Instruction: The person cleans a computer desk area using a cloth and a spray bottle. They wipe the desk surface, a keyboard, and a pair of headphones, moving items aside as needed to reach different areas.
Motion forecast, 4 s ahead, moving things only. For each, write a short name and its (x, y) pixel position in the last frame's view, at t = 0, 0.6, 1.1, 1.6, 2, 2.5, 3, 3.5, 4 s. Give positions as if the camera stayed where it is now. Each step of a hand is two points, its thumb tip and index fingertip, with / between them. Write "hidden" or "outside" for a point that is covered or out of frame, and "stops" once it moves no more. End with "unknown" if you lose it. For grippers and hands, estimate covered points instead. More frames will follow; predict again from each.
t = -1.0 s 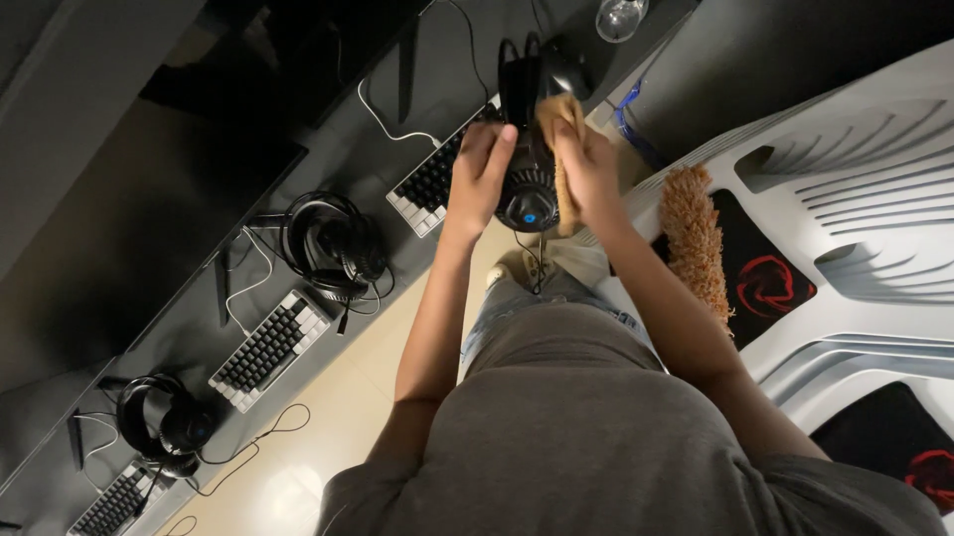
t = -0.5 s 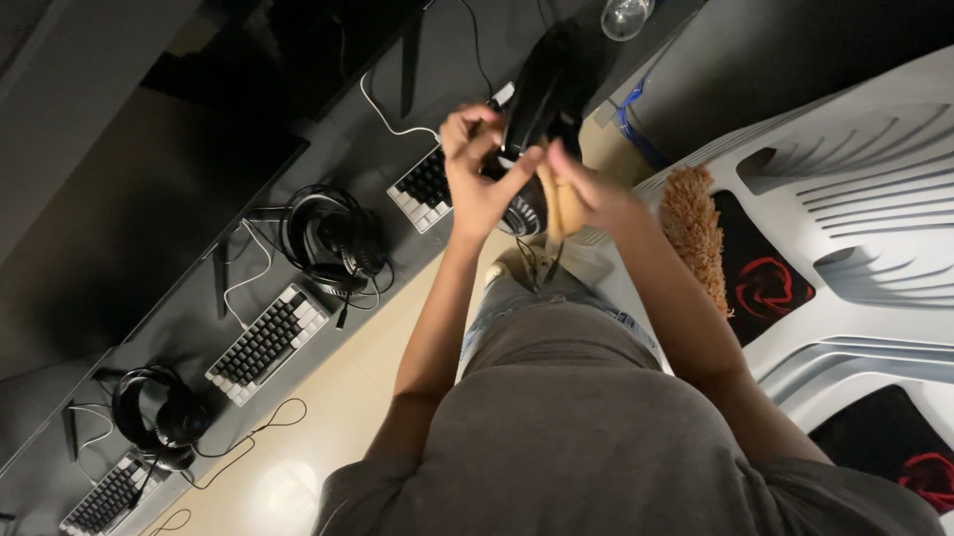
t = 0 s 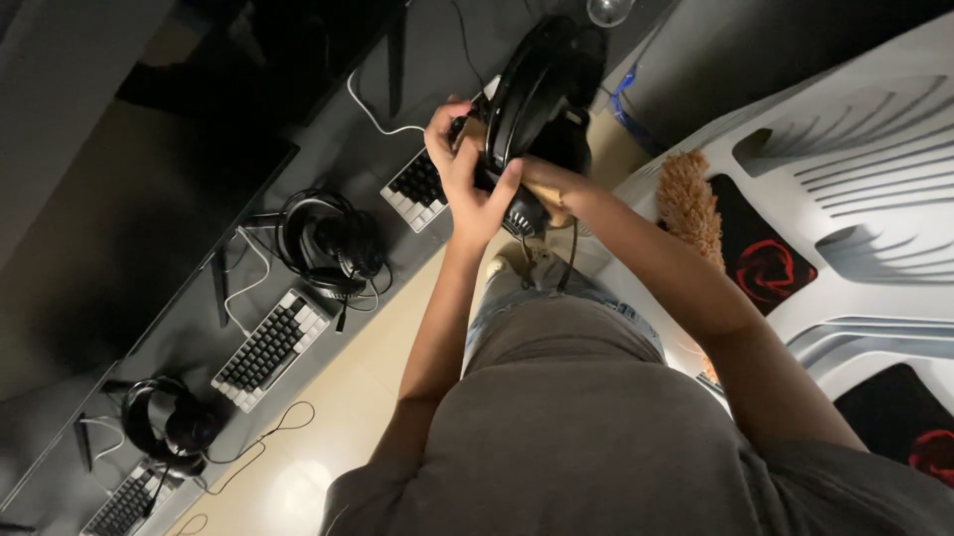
black over-ear headset: (540, 116) (562, 100) (549, 92) (549, 92) (560, 65) (583, 92) (581, 89) (596, 95) (535, 79)
tan cleaning cloth: (549, 197) (526, 172) (499, 142) (497, 193) (572, 126) (541, 157) (559, 188) (559, 194) (550, 107)
left hand: (521, 163)/(492, 146) (515, 154)/(489, 116) (468, 124)/(449, 70) (457, 94)/(473, 67) (493, 100)/(497, 71) (506, 115)/(502, 73) (496, 113)/(493, 99) (518, 101)/(517, 87) (477, 76)/(486, 69)
right hand: (514, 160)/(497, 163) (503, 114)/(500, 109) (490, 166)/(486, 142) (501, 228)/(486, 215) (584, 125)/(559, 113) (524, 128)/(519, 114) (530, 139)/(530, 130) (550, 152)/(549, 119) (554, 135)/(571, 93)

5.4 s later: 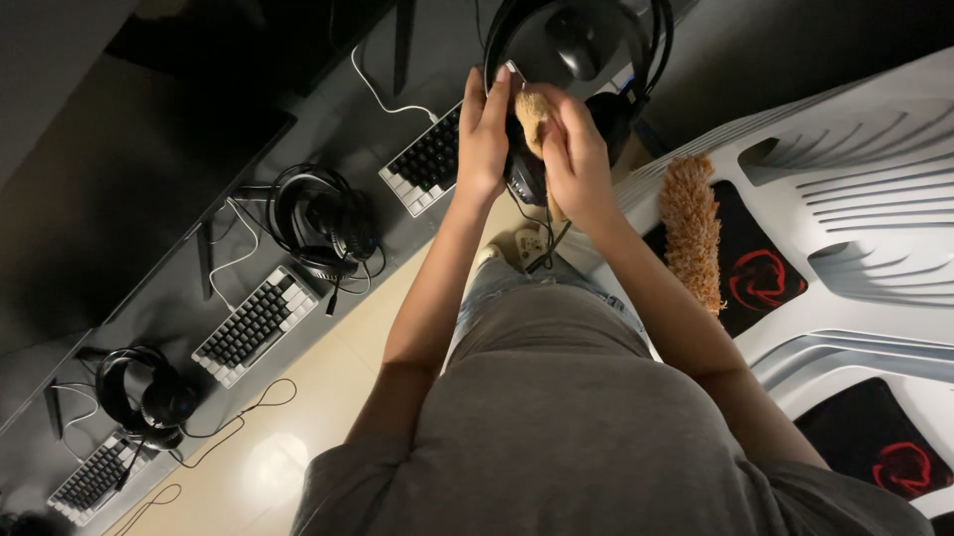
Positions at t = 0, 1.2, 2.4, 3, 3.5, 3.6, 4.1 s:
black over-ear headset: (574, 82) (597, 81) (531, 112) (527, 77) (573, 53) (571, 51) (586, 52)
tan cleaning cloth: (535, 122) (565, 179) (599, 129) (683, 66) (500, 115) (501, 117) (594, 139)
left hand: (500, 74)/(501, 63) (503, 82)/(515, 67) (495, 76)/(498, 71) (453, 89)/(490, 93) (480, 72)/(487, 61) (475, 68)/(485, 66) (494, 62)/(499, 44)
right hand: (552, 125)/(542, 89) (550, 178)/(549, 159) (557, 172)/(573, 100) (696, 75)/(714, 31) (502, 155)/(499, 111) (510, 160)/(499, 119) (600, 124)/(584, 133)

